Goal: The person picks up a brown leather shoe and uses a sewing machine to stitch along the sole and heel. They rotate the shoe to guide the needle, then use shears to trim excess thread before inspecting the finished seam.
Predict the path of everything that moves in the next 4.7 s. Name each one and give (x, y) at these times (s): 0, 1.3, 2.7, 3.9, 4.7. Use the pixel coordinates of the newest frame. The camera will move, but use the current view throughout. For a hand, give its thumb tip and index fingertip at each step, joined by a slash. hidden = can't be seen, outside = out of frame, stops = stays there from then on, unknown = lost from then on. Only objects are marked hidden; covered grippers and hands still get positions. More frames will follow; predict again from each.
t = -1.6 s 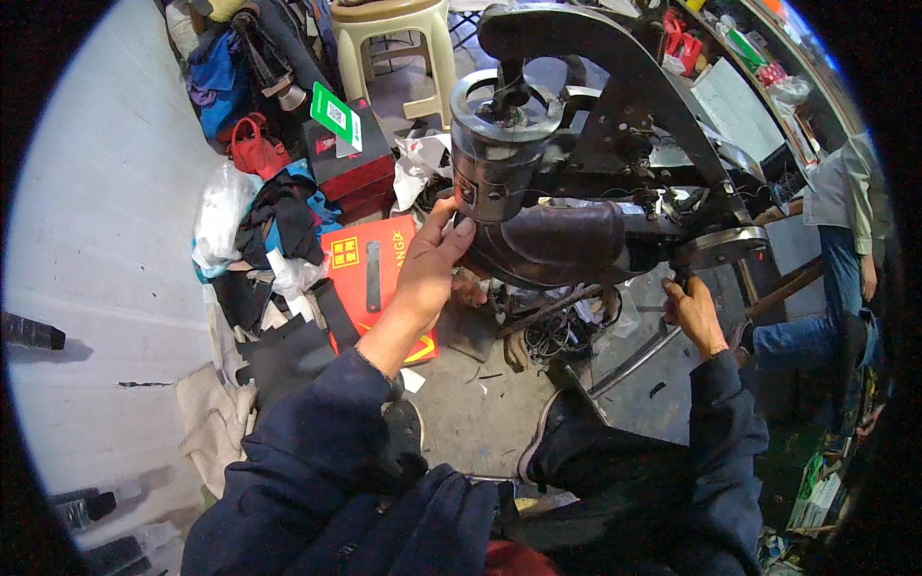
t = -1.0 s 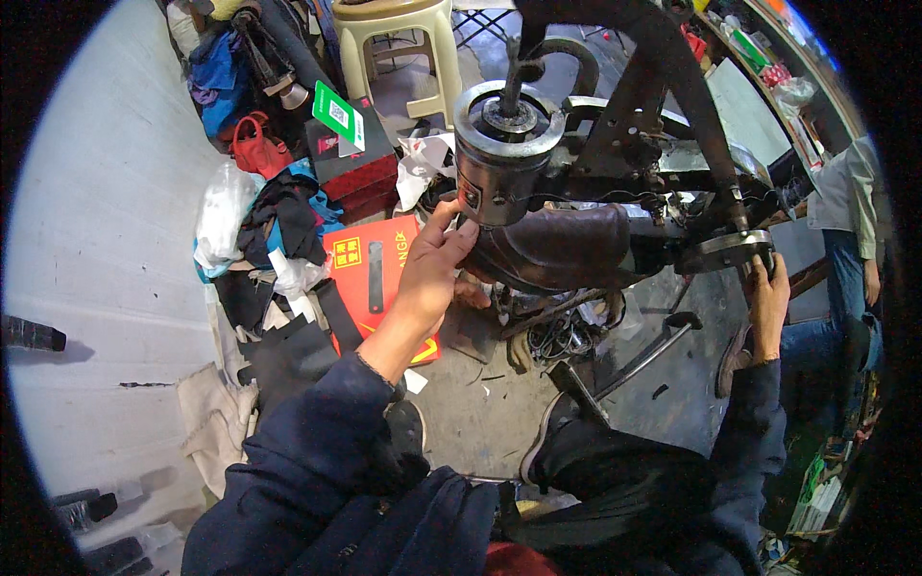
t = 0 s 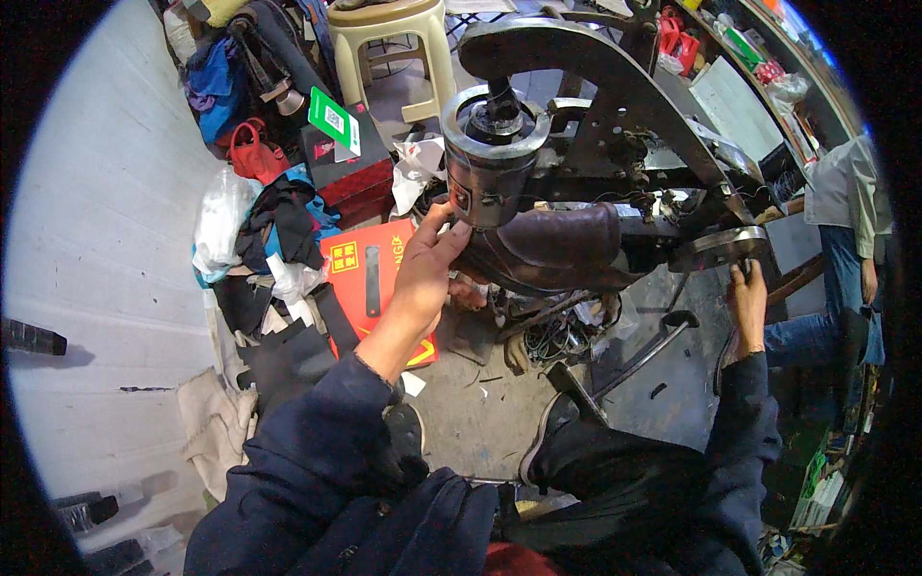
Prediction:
left hand: (461, 228)/(467, 205) (462, 224)/(470, 206) (465, 216)/(469, 186) (461, 216)/(473, 201) (460, 214)/(472, 200)
right hand: (734, 265)/(742, 257) (727, 256)/(726, 251) (737, 256)/(736, 251) (680, 287)/(681, 290) (672, 289)/(674, 294)

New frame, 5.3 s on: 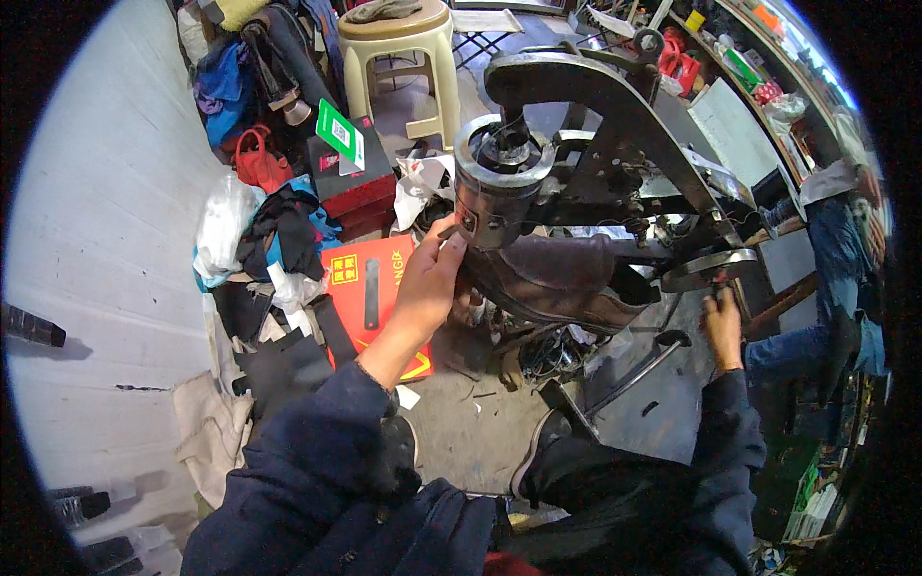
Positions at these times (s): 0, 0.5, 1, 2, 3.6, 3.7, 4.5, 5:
right hand: (707, 297)/(715, 296) (742, 275)/(744, 272) (667, 302)/(670, 303) (738, 280)/(742, 278) (670, 306)/(677, 309) (667, 307)/(673, 311) (688, 293)/(690, 289) (679, 308)/(684, 303)

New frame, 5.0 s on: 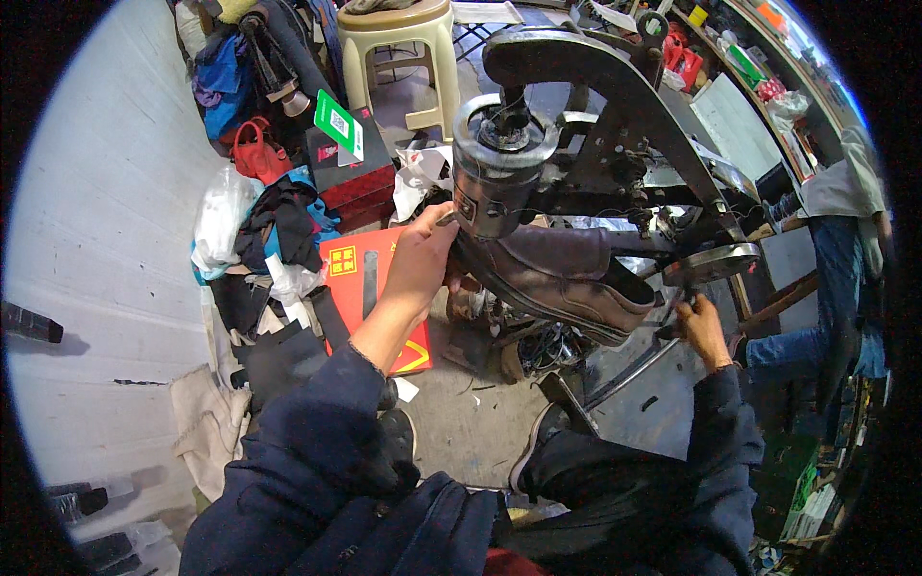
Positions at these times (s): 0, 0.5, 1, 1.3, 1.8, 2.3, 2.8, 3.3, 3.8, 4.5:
left hand: (454, 219)/(471, 209) (451, 220)/(468, 211) (469, 246)/(458, 210) (472, 246)/(460, 207) (476, 251)/(471, 215) (476, 248)/(471, 220) (477, 255)/(478, 225) (474, 250)/(476, 225) (470, 246)/(480, 223) (465, 241)/(481, 223)
right hand: (681, 303)/(685, 298) (740, 277)/(742, 272) (661, 299)/(666, 310) (661, 298)/(664, 304) (731, 279)/(735, 277) (718, 277)/(718, 278) (672, 302)/(675, 306) (732, 283)/(738, 276) (727, 272)/(725, 270) (717, 274)/(718, 272)

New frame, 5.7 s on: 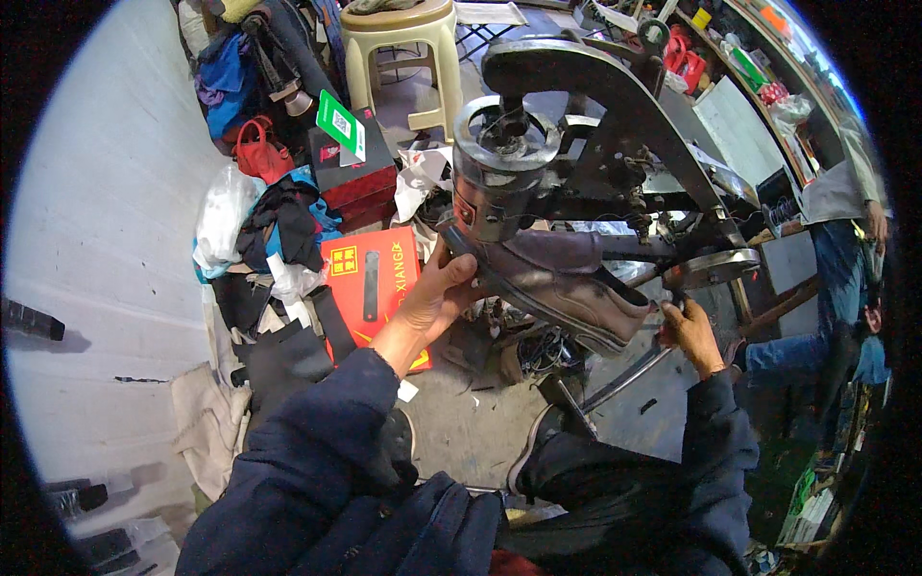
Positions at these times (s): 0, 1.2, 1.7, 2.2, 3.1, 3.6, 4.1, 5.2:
left hand: (467, 255)/(480, 229) (466, 249)/(471, 229) (465, 247)/(468, 227) (463, 243)/(467, 222) (459, 236)/(467, 228) stops
right hand: (668, 308)/(670, 312) (743, 277)/(743, 278) (711, 282)/(711, 283) (668, 305)/(672, 315) (721, 278)/(720, 274) (669, 306)/(671, 307) (733, 284)/(736, 280) (722, 286)/(726, 284)

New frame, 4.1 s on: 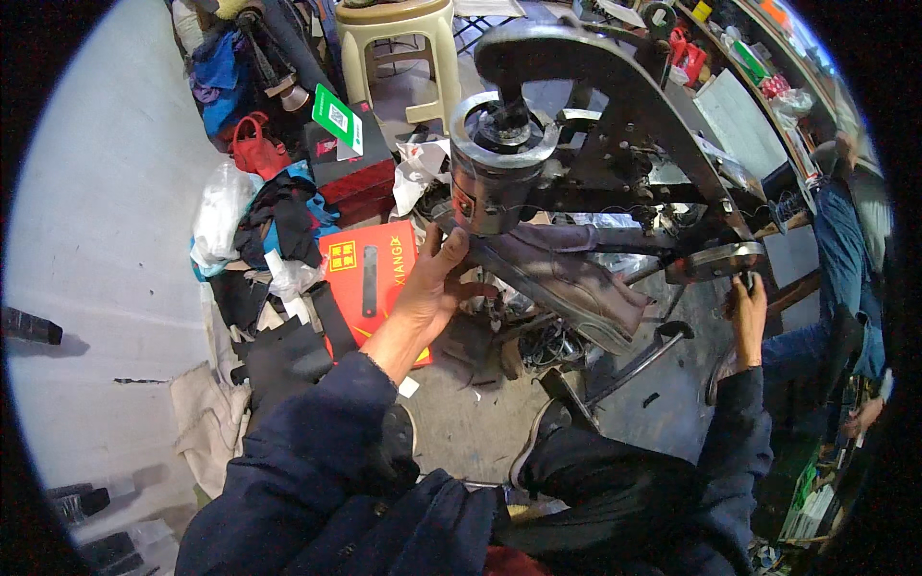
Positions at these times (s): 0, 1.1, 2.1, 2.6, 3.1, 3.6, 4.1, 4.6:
brown leather shoe: (545, 276) (546, 276) (526, 283) (534, 278) (557, 279) (548, 271) stops
left hand: (458, 228)/(465, 218) (461, 226)/(465, 216) (498, 289)/(444, 208) (506, 300)/(443, 223) (543, 286)/(508, 184) (513, 269)/(461, 183) (502, 266)/(453, 185) (504, 268)/(454, 183)
right hand: (735, 277)/(738, 273) (725, 279)/(728, 277) (675, 292)/(677, 296) (673, 293)/(675, 297) (672, 292)/(675, 296) (670, 294)/(673, 297) (728, 268)/(731, 264) (703, 290)/(703, 287)

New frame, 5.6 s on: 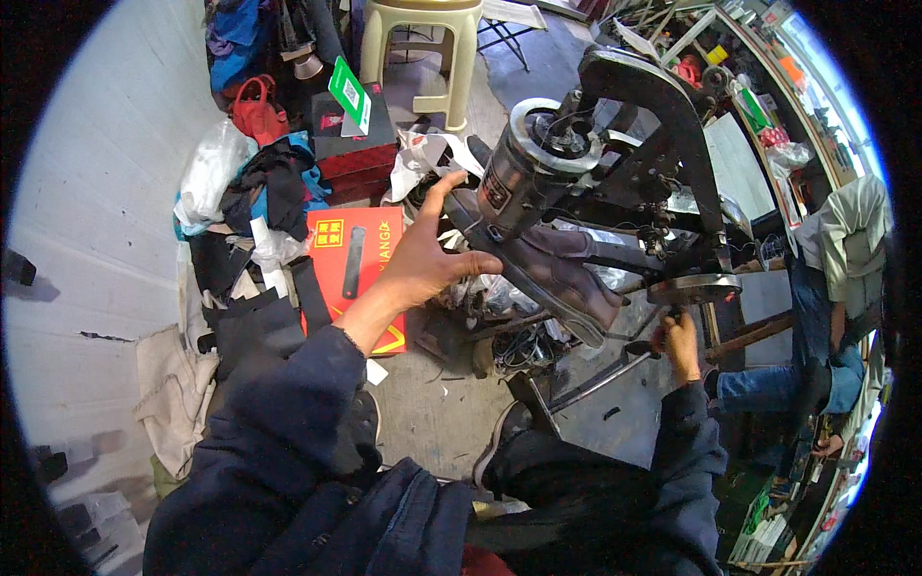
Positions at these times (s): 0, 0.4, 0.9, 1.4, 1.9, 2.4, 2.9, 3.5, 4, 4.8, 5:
left hand: (505, 269)/(463, 176) (499, 271)/(462, 172) (503, 270)/(466, 185) (503, 269)/(464, 189) (502, 266)/(466, 190) (493, 254)/(465, 191) (493, 258)/(466, 191) (495, 261)/(466, 191) (496, 261)/(468, 193) stops
right hand: (666, 310)/(667, 313) (718, 295)/(716, 296) (649, 315)/(650, 320) (715, 304)/(722, 301) (687, 297)/(687, 297) (656, 315)/(656, 312) (716, 304)/(723, 296) (716, 295)/(718, 295) (643, 314)/(644, 313) (677, 301)/(677, 301) (718, 293)/(716, 294)

